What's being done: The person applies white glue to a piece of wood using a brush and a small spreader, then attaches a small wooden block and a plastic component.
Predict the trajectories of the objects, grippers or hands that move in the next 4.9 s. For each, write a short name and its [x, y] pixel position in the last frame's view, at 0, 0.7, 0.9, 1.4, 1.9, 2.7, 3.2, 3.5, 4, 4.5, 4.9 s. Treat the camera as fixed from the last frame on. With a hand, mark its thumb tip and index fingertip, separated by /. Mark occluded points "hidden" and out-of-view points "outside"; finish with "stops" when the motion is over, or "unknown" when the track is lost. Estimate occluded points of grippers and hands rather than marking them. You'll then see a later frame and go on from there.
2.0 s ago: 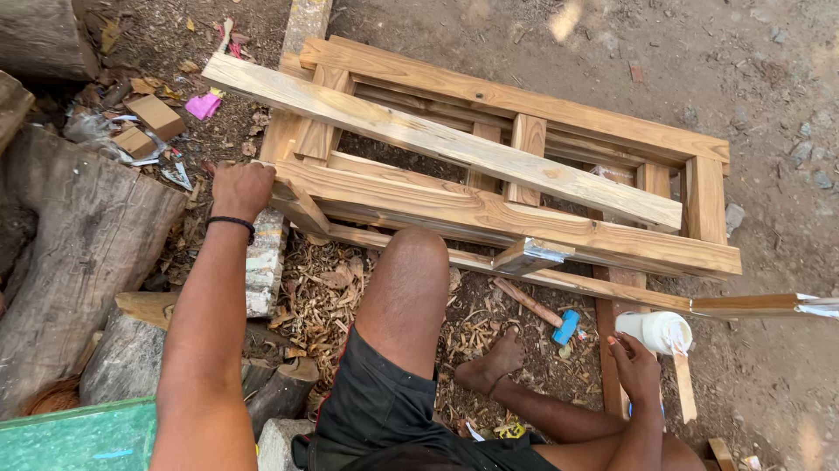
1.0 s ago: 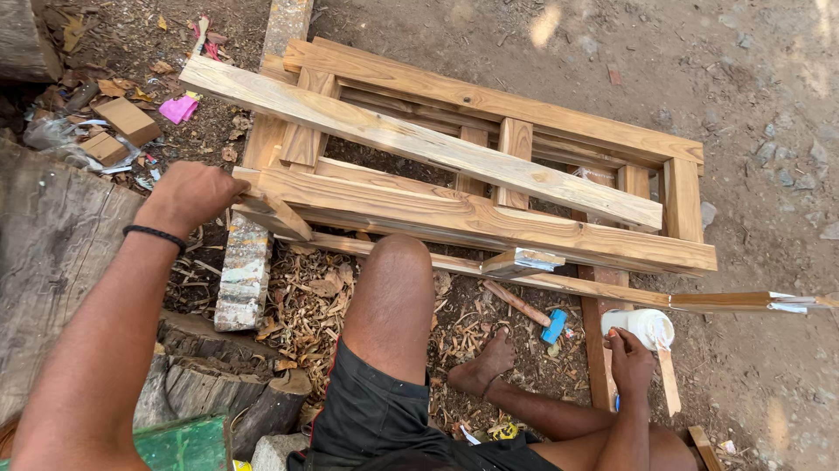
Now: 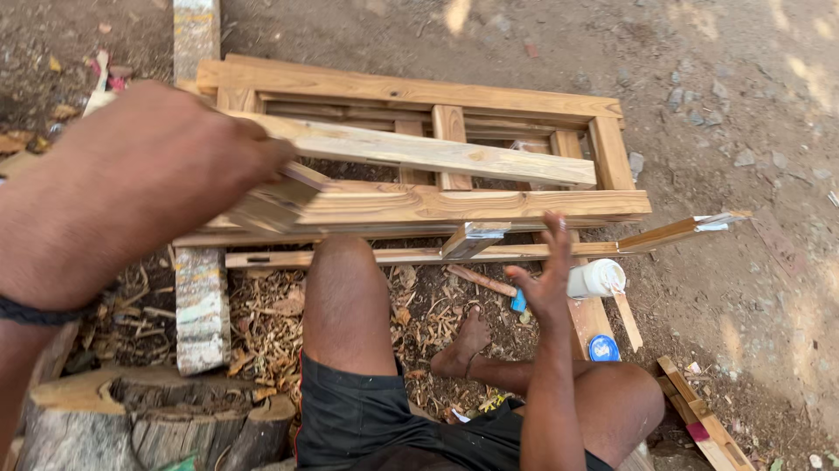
short wooden board with tenon ends: [273, 199] [675, 260] [642, 244] [380, 260] [306, 333] [332, 322] [343, 318] [347, 317] [358, 313] [362, 316] [356, 312]
flat wooden glue spreader stick: [628, 319] [628, 319] [628, 319] [628, 319] [621, 304] [611, 281] [615, 299] [606, 313] [591, 296] [592, 310] [639, 306]
left hand: [240, 176]/[271, 159] [580, 287]/[635, 228] [550, 242]/[598, 198] [345, 287]/[349, 219] [277, 308]/[272, 283] [304, 311]/[301, 306] [324, 317]/[315, 295] [329, 318]/[319, 288] [352, 347]/[333, 290] [358, 351]/[341, 286] [368, 339]/[350, 273]
right hand: [506, 275]/[557, 214] [690, 270]/[680, 244] [660, 279]/[642, 234] [614, 309]/[634, 312] [625, 305]/[630, 311] [618, 283]/[620, 284] [614, 306]/[617, 306] [604, 316]/[601, 314] [589, 305]/[580, 312] [581, 309]/[580, 311] [623, 326]/[636, 312]

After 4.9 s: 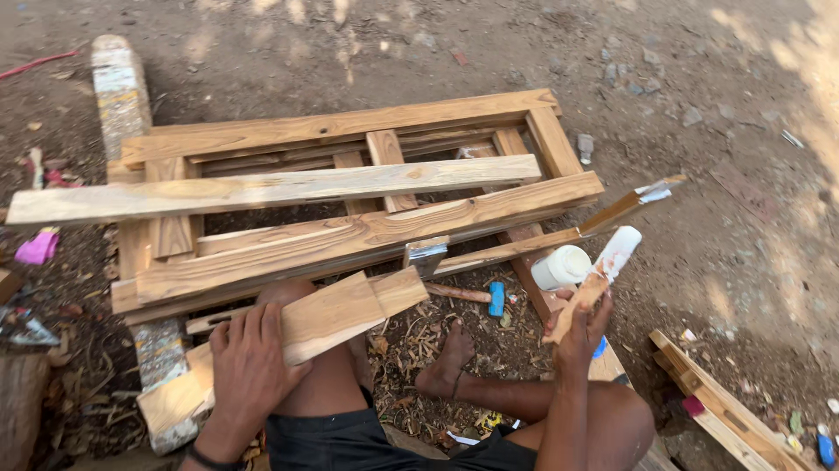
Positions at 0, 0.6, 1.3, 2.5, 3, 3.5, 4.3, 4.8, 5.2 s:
flat wooden glue spreader stick: [593, 284] [420, 313] [443, 336] [453, 302] [449, 307] [442, 324] [483, 295] [404, 301] [453, 280]
left hand: [308, 369]/[275, 302] [313, 362]/[271, 303] [311, 354]/[271, 296] [316, 358]/[275, 302] stops
right hand: [582, 307]/[597, 289] [434, 355]/[438, 328] [444, 371]/[457, 345] [449, 338]/[463, 317] [449, 346]/[460, 324] [442, 359]/[455, 339] [473, 329]/[490, 309] [408, 336]/[418, 314] [458, 313]/[468, 292]

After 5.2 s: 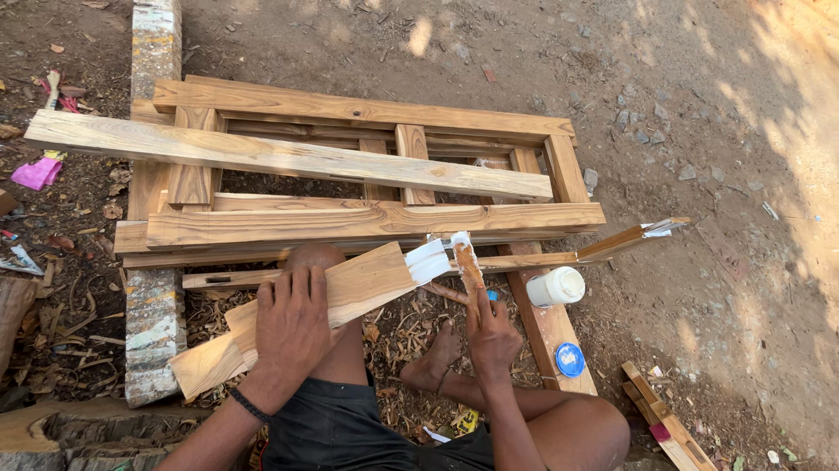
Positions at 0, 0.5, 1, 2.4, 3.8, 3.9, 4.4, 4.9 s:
short wooden board with tenon ends: [308, 314] [309, 313] [311, 292] [317, 304] [316, 309] stops
flat wooden glue spreader stick: [471, 276] [501, 324] [484, 325] [435, 314] [424, 302] [423, 299] [476, 297] [462, 313]
left hand: [346, 327]/[314, 266] [324, 314]/[273, 280] [321, 316]/[287, 278] [319, 321]/[289, 299] [310, 331]/[296, 300] stops
right hand: [471, 308]/[484, 289] [508, 346]/[493, 330] [495, 349]/[470, 329] [446, 356]/[442, 330] [442, 345]/[436, 320] [446, 351]/[439, 323] [469, 346]/[481, 319] [452, 344]/[473, 326]

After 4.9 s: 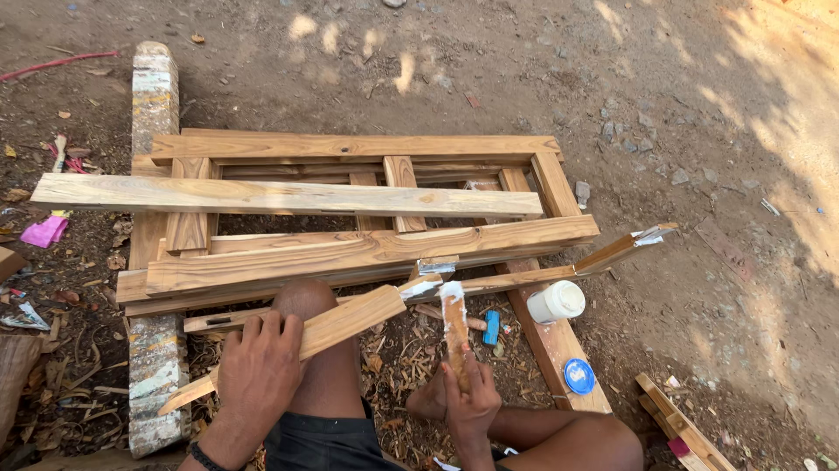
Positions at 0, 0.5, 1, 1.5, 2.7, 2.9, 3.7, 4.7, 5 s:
short wooden board with tenon ends: [304, 340] [301, 341] [308, 345] [309, 369] [312, 365] [313, 360] stops
flat wooden glue spreader stick: [456, 334] [427, 331] [522, 309] [506, 367] [425, 342] [429, 349] [462, 335] [442, 308] [427, 330]
left hand: [304, 357]/[285, 330] [304, 354]/[286, 335] [332, 371]/[305, 313] [332, 403]/[303, 336] [331, 399]/[306, 336] [333, 393]/[307, 332] [334, 389]/[311, 325] stops
right hand: [448, 366]/[468, 345] [425, 366]/[441, 340] [507, 341]/[528, 325] [509, 392]/[497, 369] [439, 376]/[430, 355] [455, 385]/[439, 365] [469, 376]/[478, 348] [446, 350]/[457, 319] [431, 373]/[441, 341]

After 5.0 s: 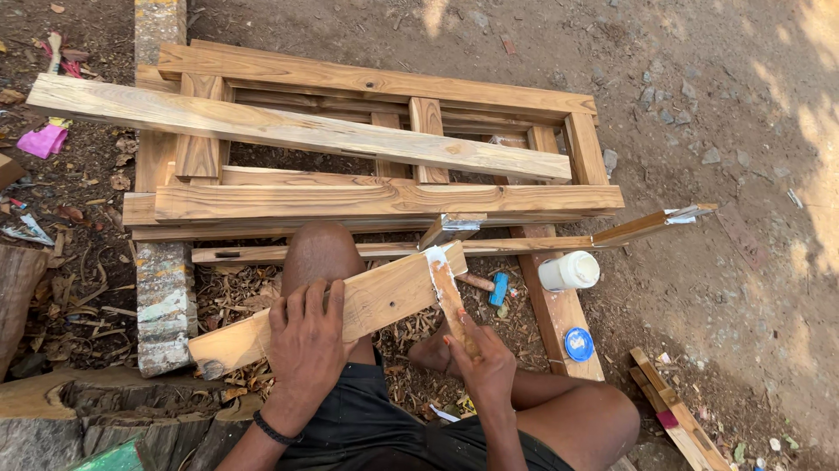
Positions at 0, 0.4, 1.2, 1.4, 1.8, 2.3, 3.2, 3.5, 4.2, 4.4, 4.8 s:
flat wooden glue spreader stick: [448, 298] [447, 306] [451, 312] [453, 311] [505, 283] [470, 307] [474, 327] [472, 334] [471, 317] [487, 301] [473, 306]
right hand: [449, 342]/[462, 311] [442, 357]/[457, 331] [451, 353]/[466, 332] [454, 346]/[467, 324] [498, 314]/[518, 298] [465, 337]/[479, 314] [489, 336]/[470, 330] [486, 344]/[464, 342] [465, 354]/[481, 327] [484, 335]/[497, 310] [470, 336]/[485, 312]

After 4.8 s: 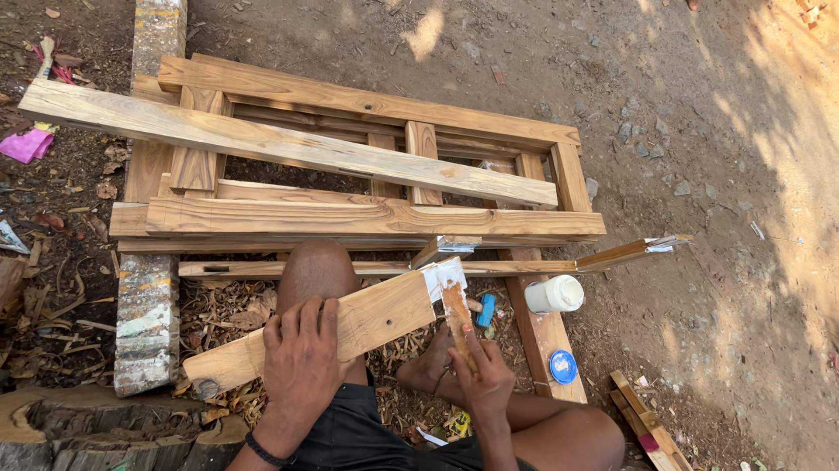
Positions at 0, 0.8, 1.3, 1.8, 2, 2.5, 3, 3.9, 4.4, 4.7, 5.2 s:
short wooden board with tenon ends: [325, 332] [318, 334] [318, 333] [321, 330] [332, 322] [323, 360] [328, 375] [333, 347] stops
flat wooden glue spreader stick: [459, 321] [464, 289] [440, 321] [508, 305] [517, 309] [501, 315] [464, 363] [463, 348] [542, 334] [480, 346] [528, 310]
left hand: [351, 362]/[331, 297] [347, 362]/[326, 296] [346, 365]/[326, 298] [354, 365]/[314, 295] [354, 350]/[308, 288] [341, 386]/[297, 344] [340, 397]/[310, 362] [318, 359]/[312, 336] [315, 348]/[320, 332] stops
right hand: [456, 351]/[472, 327] [461, 323]/[476, 301] [438, 352]/[452, 325] [494, 334]/[513, 315] [502, 342]/[518, 324] [492, 355]/[508, 327] [454, 404]/[474, 375] [462, 390]/[479, 358] [524, 367]/[545, 348] [482, 387]/[498, 354] [512, 350]/[536, 323]

